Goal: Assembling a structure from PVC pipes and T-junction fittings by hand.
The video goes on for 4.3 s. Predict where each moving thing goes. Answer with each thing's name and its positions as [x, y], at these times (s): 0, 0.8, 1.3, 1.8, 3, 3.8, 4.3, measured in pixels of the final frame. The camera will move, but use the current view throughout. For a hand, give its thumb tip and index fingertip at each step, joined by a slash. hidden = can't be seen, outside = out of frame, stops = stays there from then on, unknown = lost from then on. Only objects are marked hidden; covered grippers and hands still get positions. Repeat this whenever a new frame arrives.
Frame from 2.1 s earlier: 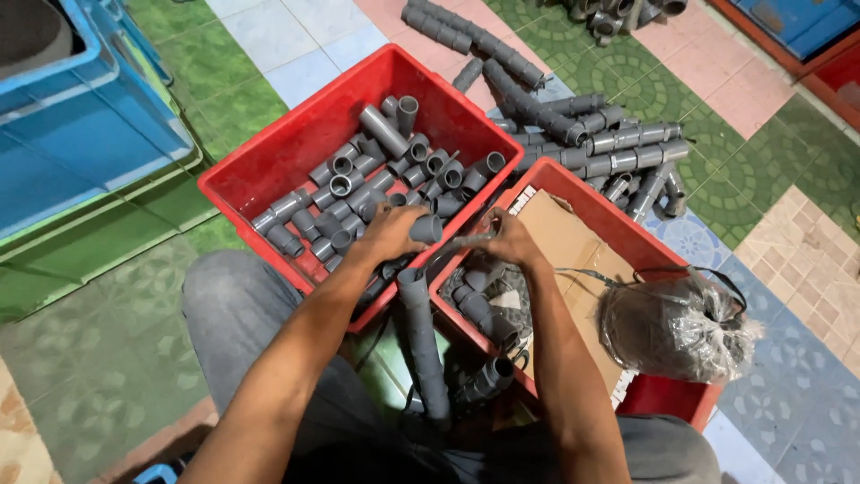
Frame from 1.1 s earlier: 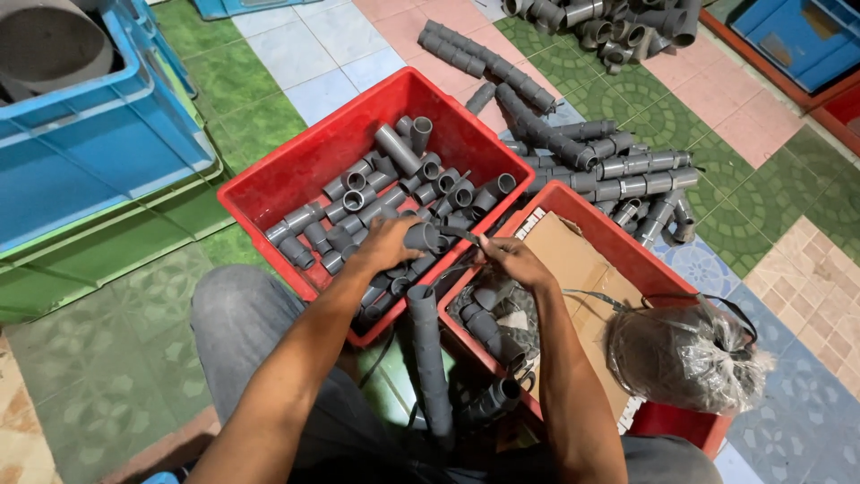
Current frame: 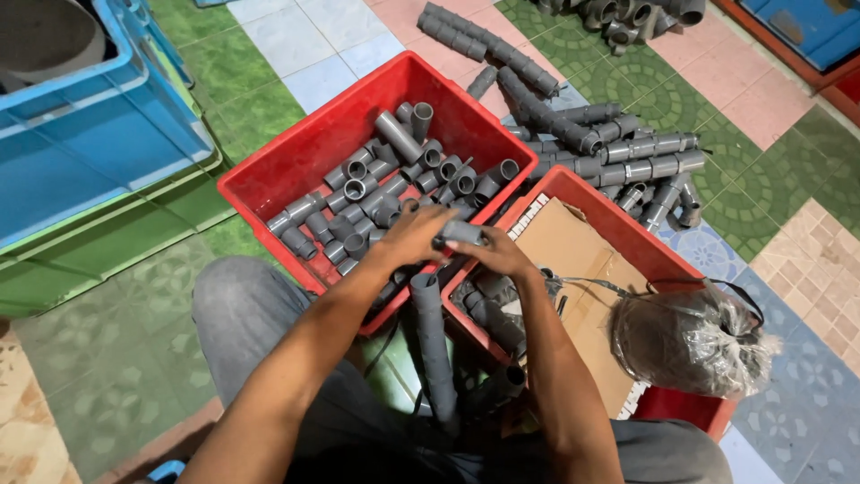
string of gray PVC couplings on a strap: [493, 319] [487, 305] [522, 314] [524, 312] hidden [496, 289] [520, 344]
short gray PVC coupling: [464, 234] [498, 258] hidden hidden hidden hidden hidden
short gray PVC coupling: hidden hidden hidden hidden hidden [433, 231] [444, 259]
left hand: [448, 264]/[463, 212] [449, 187]/[447, 187] [426, 236]/[419, 238] [393, 250]/[384, 252] [410, 258]/[402, 243] [436, 252]/[430, 224] [442, 281]/[442, 243]
right hand: [446, 250]/[455, 237] [497, 236]/[492, 250] [542, 256]/[542, 246] [506, 213]/[493, 218] [432, 251]/[432, 250] [429, 243]/[437, 220] [476, 332]/[453, 309]

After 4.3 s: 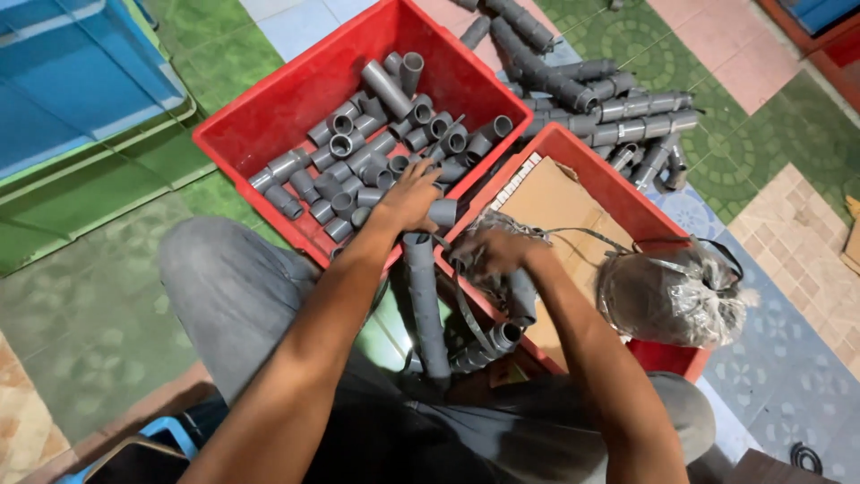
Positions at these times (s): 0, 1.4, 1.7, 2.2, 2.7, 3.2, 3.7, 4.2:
string of gray PVC couplings on a strap: [520, 292] [516, 301] [511, 298] [518, 289] [508, 270] [511, 252] [477, 248] [484, 294]
short gray PVC coupling: [442, 212] [446, 217] [458, 223] [474, 223] [507, 218] hidden hidden hidden
left hand: [440, 233]/[439, 196] [433, 234]/[438, 200] [438, 239]/[449, 201] [450, 197]/[440, 208] [510, 212]/[514, 182] [561, 150]/[545, 173] [562, 119]/[554, 149] [554, 144]/[555, 167]
right hand: [477, 281]/[453, 259] [454, 253]/[459, 216] [444, 248]/[461, 217] [460, 262]/[473, 224] [526, 156]/[523, 179] [547, 183]/[557, 151] [494, 322]/[498, 312] [462, 355]/[498, 328]

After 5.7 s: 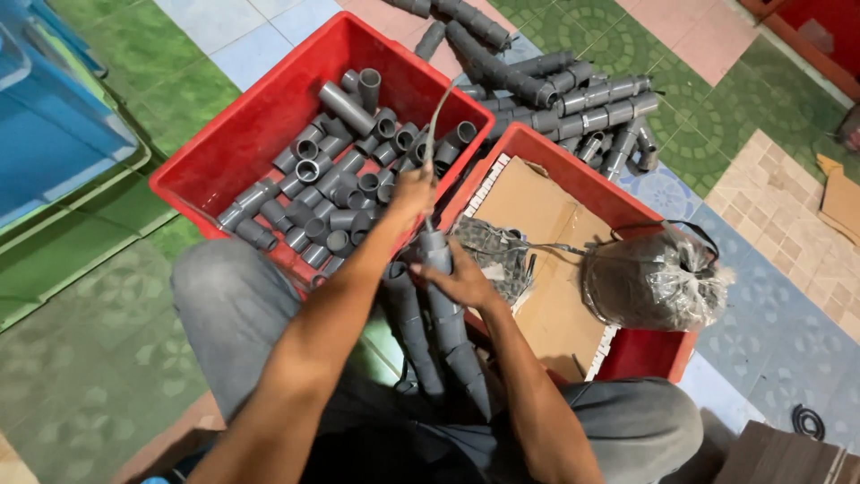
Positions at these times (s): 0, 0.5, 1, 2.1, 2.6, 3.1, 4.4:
string of gray PVC couplings on a strap: [449, 323] [451, 316] [474, 306] [444, 242] [444, 242] [444, 242] [458, 287]
nested gray PVC couplings: hidden hidden hidden hidden hidden [345, 231] [362, 198]
left hand: [426, 161]/[435, 185] [453, 210]/[447, 216] [377, 190]/[375, 196] [331, 262]/[333, 270] [321, 260]/[326, 271] [345, 251]/[337, 232] [365, 214]/[354, 183]
right hand: [404, 270]/[424, 246] [453, 250]/[480, 214] [489, 226]/[499, 229] [341, 282]/[340, 272] [331, 257]/[333, 260] [335, 225]/[346, 212] [436, 180]/[432, 176]

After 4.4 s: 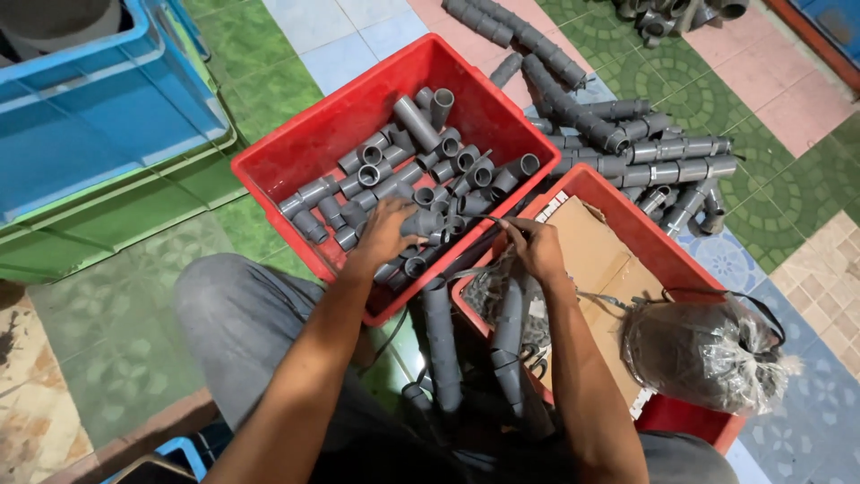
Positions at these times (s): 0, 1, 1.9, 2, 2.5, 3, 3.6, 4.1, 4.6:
string of gray PVC couplings on a strap: [507, 339] [504, 337] [507, 336] [508, 336] [504, 328] [502, 331] [489, 326] [513, 314] [504, 331]
nested gray PVC couplings: [422, 225] [421, 199] [415, 188] [414, 185] [474, 209] [490, 221] [495, 245] hidden hidden
left hand: [422, 241]/[417, 208] [425, 191]/[402, 199] [422, 201]/[405, 175] [423, 199]/[407, 169] [472, 240]/[479, 190] [470, 222]/[442, 229] [502, 131]/[505, 175] [509, 202]/[502, 235] [479, 220]/[472, 251]
right hand: [502, 223]/[498, 218] [494, 226]/[493, 222] [501, 222]/[495, 220] [504, 224]/[498, 221] [507, 211]/[492, 243] [485, 240]/[489, 220] [499, 215]/[496, 218] [559, 206]/[558, 196] [522, 240]/[526, 238]

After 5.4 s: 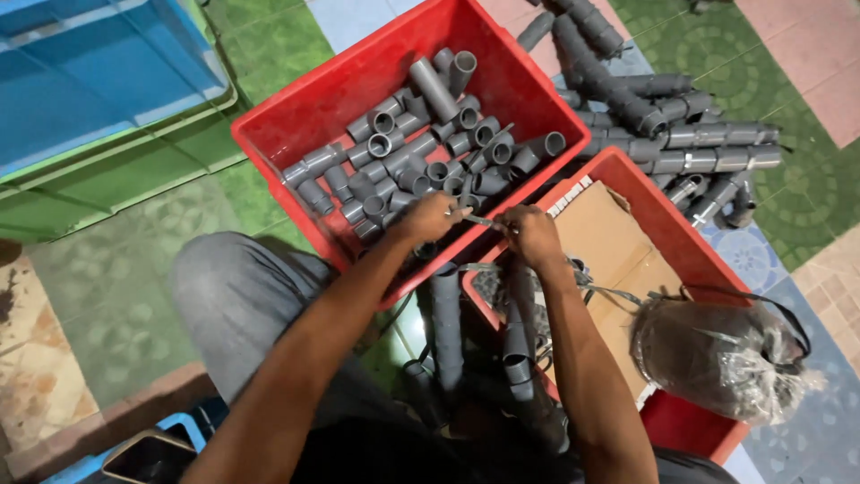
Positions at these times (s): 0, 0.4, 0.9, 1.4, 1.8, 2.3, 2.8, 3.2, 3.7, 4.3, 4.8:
string of gray PVC couplings on a strap: [519, 333] [516, 328] [495, 206] stops
gray PVC T-fitting: hidden [412, 211] [412, 211] [412, 211] [412, 211] [412, 211] [405, 223] [386, 241] [382, 226] stops
left hand: [466, 214]/[456, 218] [360, 195]/[343, 195] [361, 189]/[344, 184] [372, 150]/[375, 141] [358, 156]/[344, 139] [321, 196]/[318, 200] [377, 207]/[358, 213] [351, 187]/[333, 184] [363, 177]/[345, 183] [372, 162]/[364, 172] [384, 165]/[372, 168]
right hand: [495, 228]/[499, 225] [492, 213]/[491, 208] [432, 179]/[441, 173] [389, 192]/[398, 170] [389, 184]/[399, 174] [390, 167]/[399, 170] [378, 183]/[392, 183] [378, 242]/[389, 236] [378, 168]/[383, 169] [359, 169]/[375, 165] [381, 194]/[389, 184]

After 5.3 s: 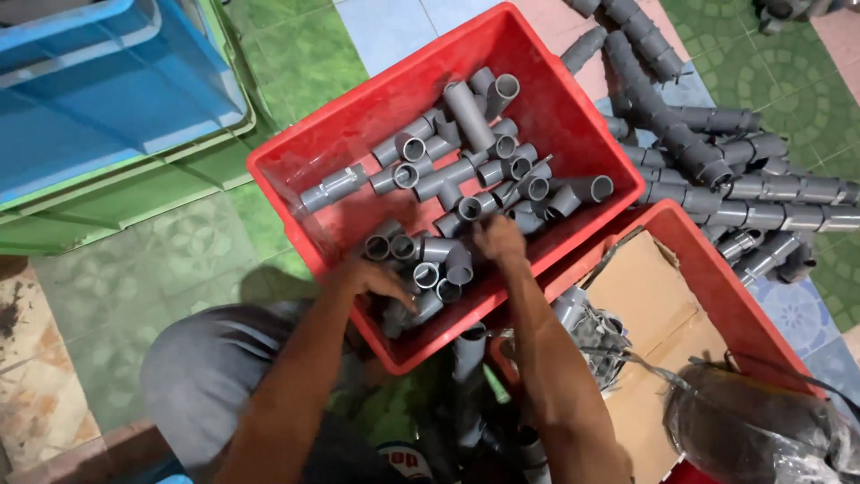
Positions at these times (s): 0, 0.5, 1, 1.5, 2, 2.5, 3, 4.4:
string of gray PVC couplings on a strap: [568, 315] [568, 315] [568, 315] [568, 315] [568, 315] [568, 315] [568, 315] [588, 433]
left hand: [424, 308]/[410, 292] [426, 316]/[404, 293] [434, 291]/[403, 281] [435, 287]/[397, 271] [433, 283]/[402, 271] [428, 279]/[401, 270] [419, 298]/[409, 271] [568, 339]/[557, 333]
right hand: [470, 223]/[483, 227] [456, 257]/[476, 234] [468, 249]/[486, 246] [412, 180]/[408, 169] [518, 226]/[529, 217] [522, 217]/[525, 215] [425, 318]/[430, 296] [591, 452]/[603, 469]

